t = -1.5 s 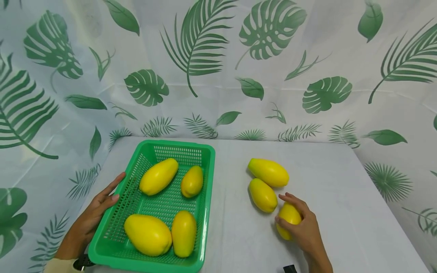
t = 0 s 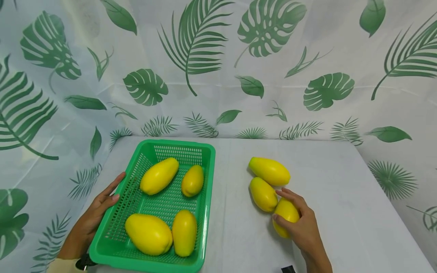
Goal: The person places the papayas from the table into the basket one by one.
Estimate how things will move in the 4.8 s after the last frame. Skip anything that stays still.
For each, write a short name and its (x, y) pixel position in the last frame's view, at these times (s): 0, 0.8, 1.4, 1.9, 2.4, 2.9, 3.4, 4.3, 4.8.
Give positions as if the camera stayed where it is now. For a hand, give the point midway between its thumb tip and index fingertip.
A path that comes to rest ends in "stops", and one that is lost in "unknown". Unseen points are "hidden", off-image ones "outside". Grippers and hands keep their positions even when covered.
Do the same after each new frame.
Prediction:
yellow papaya: (285, 218) (286, 214) (279, 212) (277, 212) (276, 211) (273, 210) (263, 203) (245, 198) (227, 201)
right hand: (280, 201) (280, 197) (273, 195) (271, 195) (269, 195) (267, 193) (258, 188) (239, 184) (226, 182)

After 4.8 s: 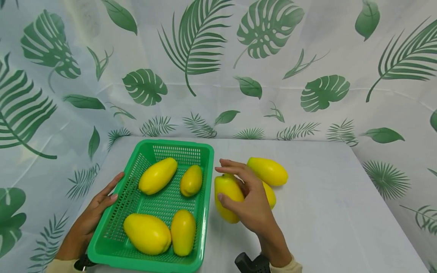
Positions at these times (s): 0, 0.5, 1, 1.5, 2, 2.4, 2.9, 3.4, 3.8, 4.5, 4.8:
yellow papaya: (229, 198) (291, 241) (291, 241) (291, 241) (306, 225) (302, 225) (292, 213) (275, 201) (262, 193) (241, 188) (231, 188)
right hand: (225, 181) (221, 185) (286, 189) (299, 207) (304, 215) (300, 213) (290, 201) (274, 193) (262, 186) (240, 183) (228, 184)

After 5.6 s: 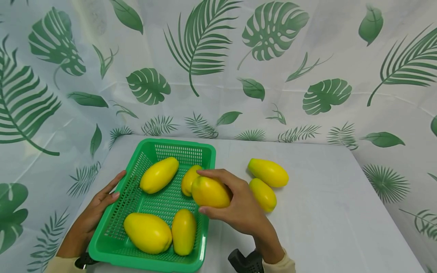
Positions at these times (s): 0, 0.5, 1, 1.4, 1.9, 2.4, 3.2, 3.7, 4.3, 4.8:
yellow papaya: (211, 193) (198, 193) (182, 196) (179, 203) (154, 202) stops
yellow papaya: (264, 195) (264, 195) (264, 195) (264, 195) (264, 195) (264, 195) (264, 195) (261, 193) (250, 202) (248, 203)
right hand: (207, 188) (192, 190) (177, 194) (173, 196) (202, 188) (234, 183) (264, 192) (268, 196) (254, 202) (251, 202)

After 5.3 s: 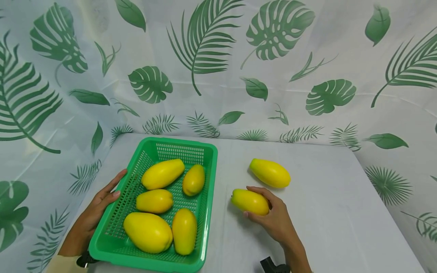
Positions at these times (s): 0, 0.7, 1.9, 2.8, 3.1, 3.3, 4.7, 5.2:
yellow papaya: (251, 202) (245, 198) (223, 189) (203, 195) (194, 199) (189, 206) (178, 199) (178, 199)
right hand: (252, 199) (247, 195) (225, 187) (204, 192) (196, 197) (192, 200) (226, 173) (232, 170)

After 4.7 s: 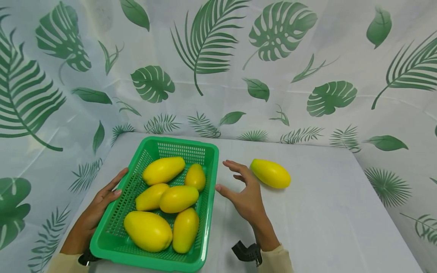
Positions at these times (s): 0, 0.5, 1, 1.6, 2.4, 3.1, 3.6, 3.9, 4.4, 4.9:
long yellow papaya: (271, 174) (271, 174) (271, 174) (271, 174) (269, 168) (263, 168) (260, 166) (258, 167) (248, 169) (245, 166)
right hand: (227, 173) (233, 169) (236, 170) (246, 168) (270, 167) (270, 166) (265, 165) (263, 165) (253, 168) (249, 165)

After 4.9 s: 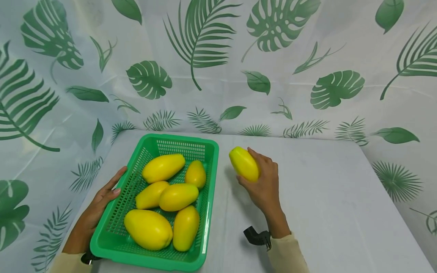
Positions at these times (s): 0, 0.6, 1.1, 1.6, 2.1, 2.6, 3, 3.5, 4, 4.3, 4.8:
long yellow papaya: (244, 164) (242, 159) (240, 158) (231, 159) (224, 162) (217, 166) (209, 169) (202, 174) (174, 169) stops
right hand: (249, 162) (247, 156) (244, 155) (235, 156) (228, 160) (220, 164) (213, 169) (213, 172) (219, 171) (223, 171) (229, 168)

